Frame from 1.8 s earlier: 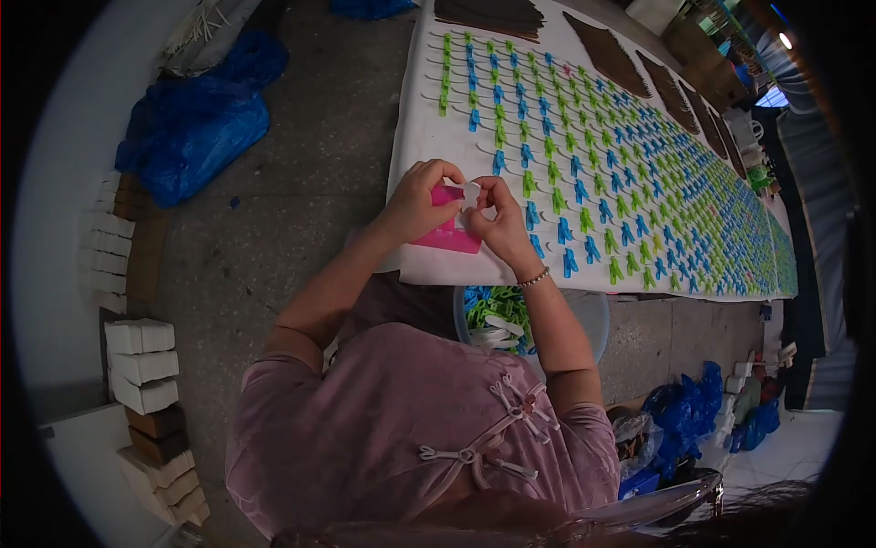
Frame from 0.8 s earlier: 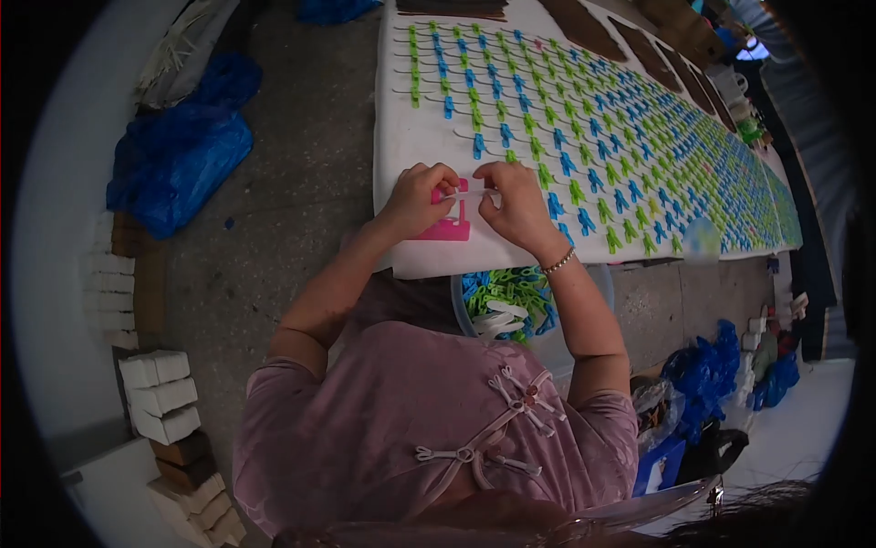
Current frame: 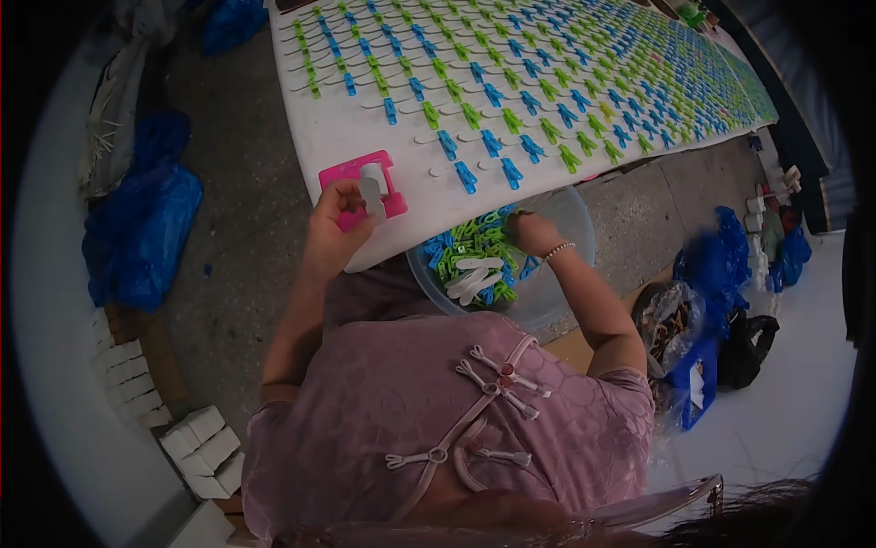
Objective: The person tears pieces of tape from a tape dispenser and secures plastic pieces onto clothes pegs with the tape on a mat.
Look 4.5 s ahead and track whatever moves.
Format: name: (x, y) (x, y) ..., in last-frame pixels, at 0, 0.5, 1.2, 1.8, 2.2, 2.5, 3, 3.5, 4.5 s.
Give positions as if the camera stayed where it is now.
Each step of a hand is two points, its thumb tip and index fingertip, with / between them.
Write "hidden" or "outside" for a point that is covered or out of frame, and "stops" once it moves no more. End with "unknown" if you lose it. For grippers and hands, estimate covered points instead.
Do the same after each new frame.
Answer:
pink roller tape dispenser: (364, 189) (364, 189) (364, 189) (356, 193) (363, 202) (361, 208) stops
white plastic strip: (371, 199) (365, 213) (393, 216) (408, 146) (387, 133) stops
green clothes peg: hidden hidden (410, 233) (419, 159) (402, 132) stops
left hand: (374, 216)/(362, 188) (364, 240)/(354, 208) (385, 254)/(379, 214) (354, 230)/(317, 169) (358, 241)/(318, 172) (359, 246)/(318, 178) (344, 197)/(330, 150) (390, 117)/(390, 113) (351, 152)/(354, 136)
right hand: (511, 232)/(514, 229) (508, 251)/(514, 246) (425, 252)/(430, 229) (428, 180)/(437, 170) (405, 143)/(418, 143) (401, 141)/(414, 143) (402, 142)/(422, 140) (492, 186)/(505, 184) (489, 246)/(493, 244)

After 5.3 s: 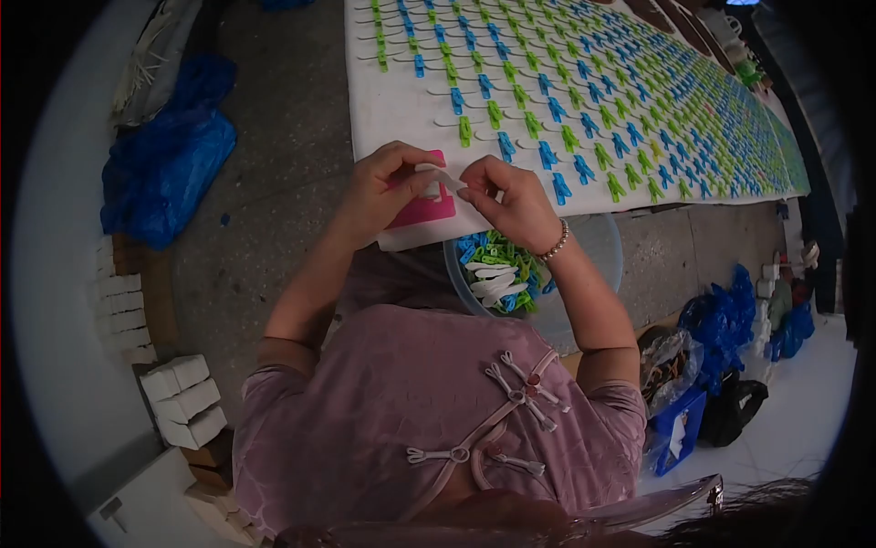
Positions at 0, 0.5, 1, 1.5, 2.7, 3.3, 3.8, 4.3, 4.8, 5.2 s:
white plastic strip: (443, 177) (398, 171) (424, 172) (430, 150) (428, 173) (430, 144) (389, 170) (421, 193) stops
yellow-green clothes peg: hidden hidden hidden hidden hidden hidden hidden (479, 224) (439, 218) (435, 212)
left hand: (428, 180)/(433, 159) (381, 173)/(380, 163) (408, 176)/(402, 171) (423, 173)/(417, 165) (409, 181)/(404, 163) (424, 161)/(418, 138) (395, 189)/(384, 160) (419, 219)/(414, 184) (426, 230)/(424, 197) (424, 223)/(417, 194)
right hand: (467, 194)/(470, 184) (426, 179)/(420, 169) (459, 172)/(450, 165) (437, 169)/(433, 134) (457, 178)/(449, 158) (498, 223)/(502, 213) (537, 268)/(536, 264) (496, 246)/(508, 234) (460, 238)/(475, 219) (464, 232)/(471, 210)

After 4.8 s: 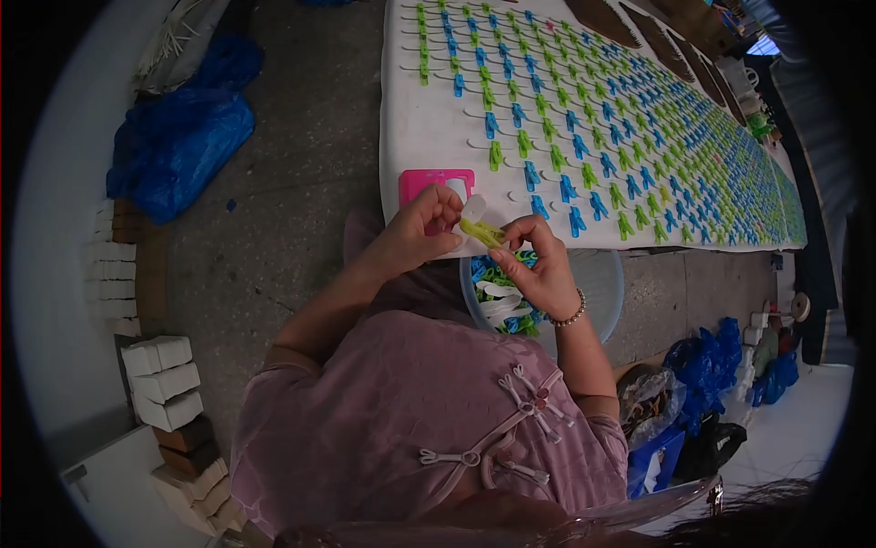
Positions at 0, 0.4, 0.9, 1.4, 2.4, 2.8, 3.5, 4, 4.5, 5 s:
pink roller tape dispenser: (435, 188) (435, 188) (435, 188) (435, 188) (440, 203) stops
white plastic strip: (471, 212) (466, 210) (469, 213) (472, 212) (481, 182) stops
yellow-green clothes peg: (482, 233) (478, 227) (480, 228) (483, 230) (499, 185) stops
white plastic strip: hidden hidden hidden hidden hidden hidden (490, 285) (517, 256) (462, 192) (431, 187)
left hand: (458, 243)/(460, 212) (456, 236)/(453, 208) (455, 237)/(452, 209) (458, 241)/(454, 206) (423, 243)/(422, 162) (426, 244)/(419, 161) (428, 231)/(401, 143) (465, 236)/(474, 204) (447, 183)/(445, 175) (415, 188)/(411, 179)
right hand: (492, 255)/(507, 239) (494, 249)/(505, 230) (490, 246)/(502, 218) (498, 249)/(507, 234) (501, 196)/(513, 202) (509, 197)/(524, 202) (505, 291)/(507, 283) (520, 264)/(510, 262) (479, 209)/(480, 203) (452, 199)/(448, 190)

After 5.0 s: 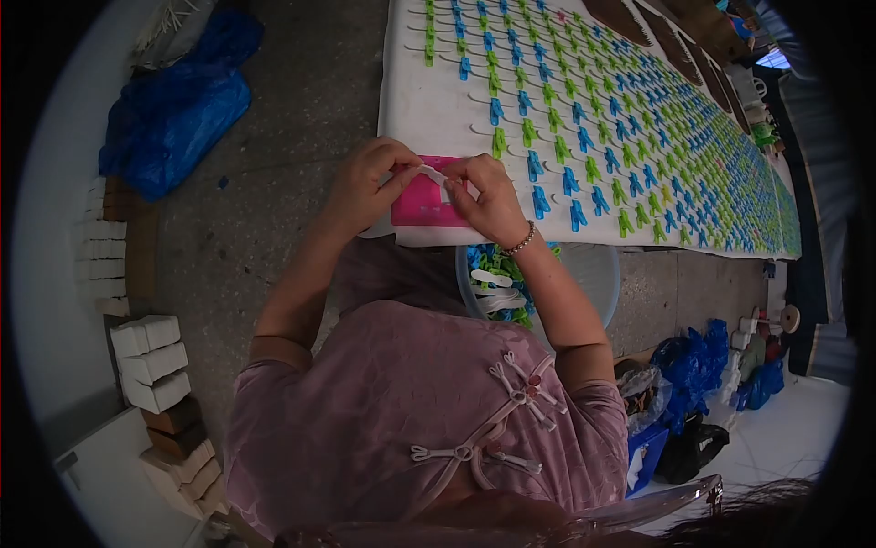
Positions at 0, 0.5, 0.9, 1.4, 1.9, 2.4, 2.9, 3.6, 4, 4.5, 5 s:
white plastic strip: (433, 173) (452, 181) (476, 174) (456, 171) (455, 180) (470, 180) (476, 159) (445, 180) (442, 174) (435, 172) (446, 181)
blue clothes peg: hidden hidden hidden hidden hidden hidden hidden hidden (558, 266) (502, 194) (469, 196)
left hand: (416, 173)/(412, 163) (429, 182)/(423, 176) (456, 185)/(449, 179) (440, 181)/(440, 157) (432, 185)/(431, 167) (448, 187)/(449, 169) (461, 171)/(455, 150) (433, 201)/(426, 174) (434, 198)/(427, 169) (428, 200)/(417, 163) (434, 207)/(427, 168)
right hand: (454, 185)/(450, 176) (480, 189)/(475, 180) (485, 172)/(484, 154) (457, 186)/(457, 159) (472, 191)/(473, 171) (494, 186)/(489, 168) (534, 250)/(536, 240) (545, 258)/(549, 256) (562, 275)/(565, 259) (519, 216)/(526, 184) (490, 214)/(492, 185)

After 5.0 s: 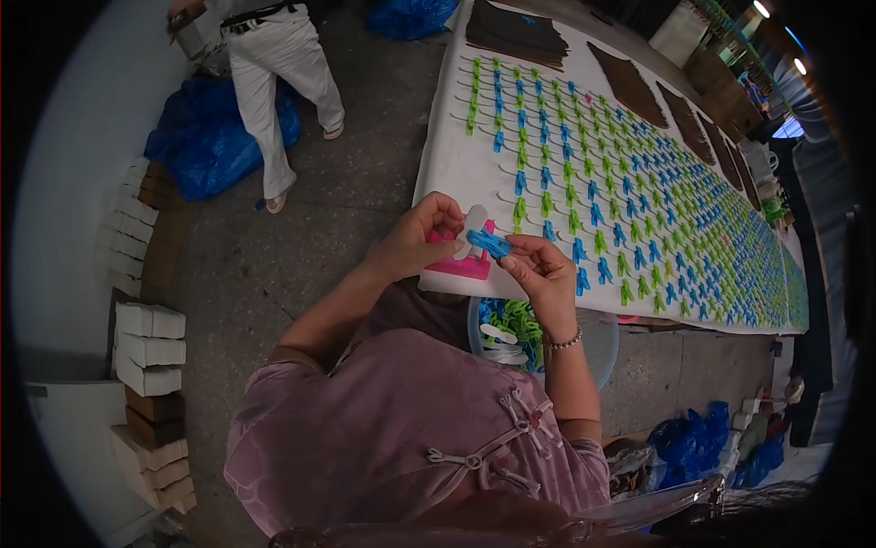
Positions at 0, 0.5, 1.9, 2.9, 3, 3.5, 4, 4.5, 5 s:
white plastic strip: (472, 227) (482, 189) hidden (484, 154) stops
blue clothes peg: (489, 244) (495, 206) (493, 172) stops
white plastic strip: hidden hidden hidden hidden hidden hidden hidden (493, 330) (518, 314)
left hand: (459, 249)/(459, 217) (453, 219)/(452, 214) (502, 168)/(488, 158) (493, 157)/(493, 154) (487, 160)/(488, 156) (424, 158)/(429, 154) (411, 172)/(417, 167) (402, 189)/(408, 182) (461, 228)/(467, 225)
right hand: (504, 260)/(509, 238) (495, 231)/(516, 214) (529, 279)/(541, 271) (557, 316)/(561, 313) (554, 325)/(560, 322) (524, 347)/(527, 325) (560, 342)/(558, 343) (505, 335)/(508, 330) (523, 332)/(526, 332)

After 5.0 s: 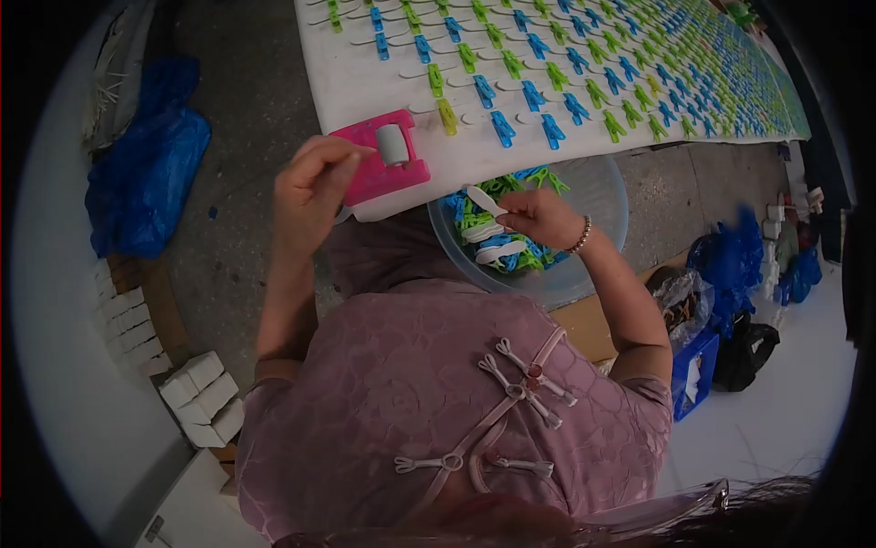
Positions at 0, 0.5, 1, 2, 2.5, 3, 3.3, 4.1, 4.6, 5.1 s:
white plastic strip: (486, 203) (377, 143) (359, 136) (393, 133) (393, 110) (380, 139) (388, 141) (418, 98) (351, 130) (362, 157)
left hand: (346, 154)/(353, 145) (360, 140)/(363, 123) (336, 128)/(336, 116) (371, 147)/(364, 143) (385, 143)/(374, 141) (352, 150)/(342, 128) (363, 152)/(354, 136) (393, 121)/(386, 97) (342, 159)/(324, 135) (352, 185)/(338, 159)
right hand: (502, 223)/(505, 220) (411, 150)/(400, 146) (390, 140)/(383, 128) (426, 125)/(412, 113) (396, 138)/(390, 105) (398, 145)/(385, 123) (416, 143)/(402, 124) (500, 185)/(499, 167) (513, 206)/(522, 206) (479, 216)/(491, 199)

